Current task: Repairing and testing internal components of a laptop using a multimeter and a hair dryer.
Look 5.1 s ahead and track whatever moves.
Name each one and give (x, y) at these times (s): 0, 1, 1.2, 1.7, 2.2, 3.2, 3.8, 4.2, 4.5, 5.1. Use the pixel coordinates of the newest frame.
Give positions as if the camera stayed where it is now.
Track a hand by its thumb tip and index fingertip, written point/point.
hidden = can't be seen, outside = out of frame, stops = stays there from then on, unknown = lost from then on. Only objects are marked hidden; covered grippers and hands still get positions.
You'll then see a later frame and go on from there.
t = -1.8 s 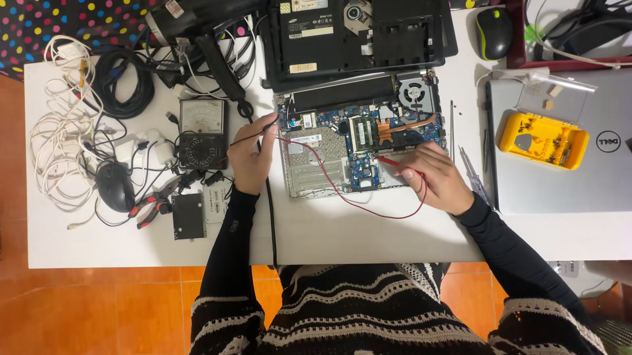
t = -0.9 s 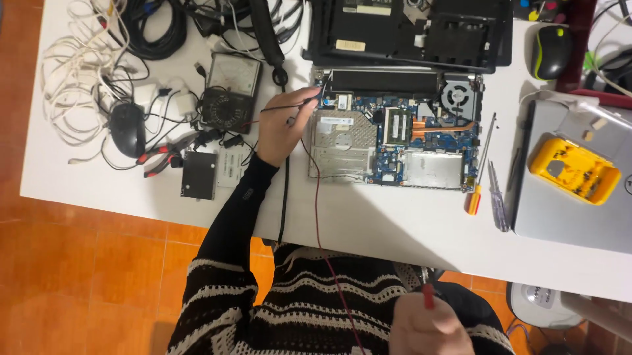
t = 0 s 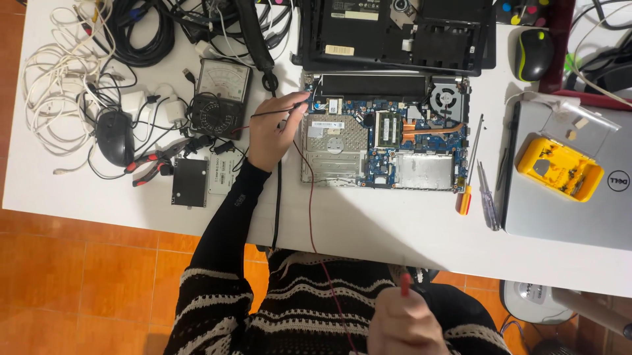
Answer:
red multimeter probe: (405, 285) (428, 149) (425, 154) (407, 189) (410, 197) (406, 193) (405, 191) (402, 195) (404, 206) (392, 211)
left hand: (303, 105)/(305, 95) (304, 115)/(305, 104) (302, 114)/(303, 102) (301, 113)/(302, 101) (297, 114)/(298, 102) (295, 113)/(295, 101) (293, 112)/(293, 98) (298, 113)/(299, 100) (300, 114)/(300, 101) (305, 113)/(305, 100)
right hand: (376, 326)/(395, 339) (430, 163)/(430, 153) (424, 168)/(427, 156) (412, 192)/(412, 191) (414, 201)/(413, 202) (410, 196)/(410, 194) (409, 195)/(407, 195) (407, 199)/(408, 198) (410, 212)/(409, 208) (395, 226)/(398, 220)

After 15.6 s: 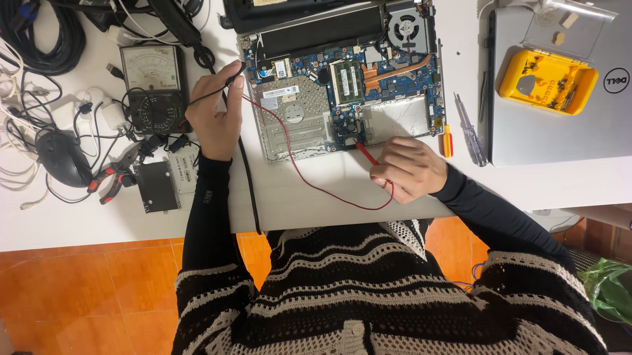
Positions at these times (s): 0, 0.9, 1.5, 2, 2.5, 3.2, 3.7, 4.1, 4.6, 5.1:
red multimeter probe: (372, 161) (373, 160) (376, 160) (382, 154) (378, 146) (377, 141) stops
right hand: (379, 173)/(377, 173) (380, 172)/(378, 172) (382, 172)/(381, 172) (383, 166)/(385, 168) (380, 157)/(382, 159) (379, 152)/(384, 151) (378, 156)/(385, 156) (381, 153)/(385, 153) stops

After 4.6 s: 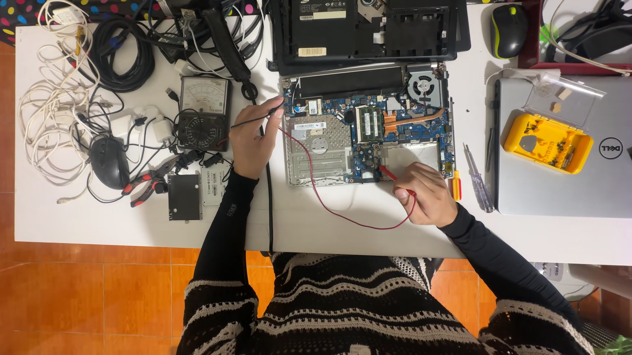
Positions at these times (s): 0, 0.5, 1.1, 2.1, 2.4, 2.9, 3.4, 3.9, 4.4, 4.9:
red multimeter probe: (393, 177) (394, 177) (396, 174) (398, 171) (398, 172) (397, 175) (398, 177) (403, 176) (415, 168) (407, 173)
right hand: (397, 188)/(400, 187) (396, 186)/(401, 187) (395, 182)/(396, 180) (401, 176)/(397, 173) (400, 177)/(398, 175) (398, 180)/(397, 177) (398, 182)/(398, 180) (405, 184)/(403, 181) (434, 167)/(420, 167) (417, 171)/(405, 175)

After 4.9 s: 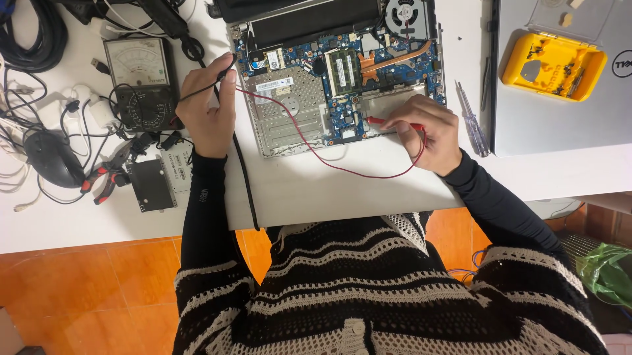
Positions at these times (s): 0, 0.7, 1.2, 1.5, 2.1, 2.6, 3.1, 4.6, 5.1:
red multimeter probe: (391, 123) (388, 118) (386, 117) (386, 117) (386, 114) (380, 117) (373, 116) stops
right hand: (401, 120)/(389, 126) (396, 119)/(388, 119) (394, 119)/(385, 119) (395, 119)/(386, 119) (391, 120)/(384, 115) (385, 126)/(378, 118) (380, 129)/(372, 119) stops

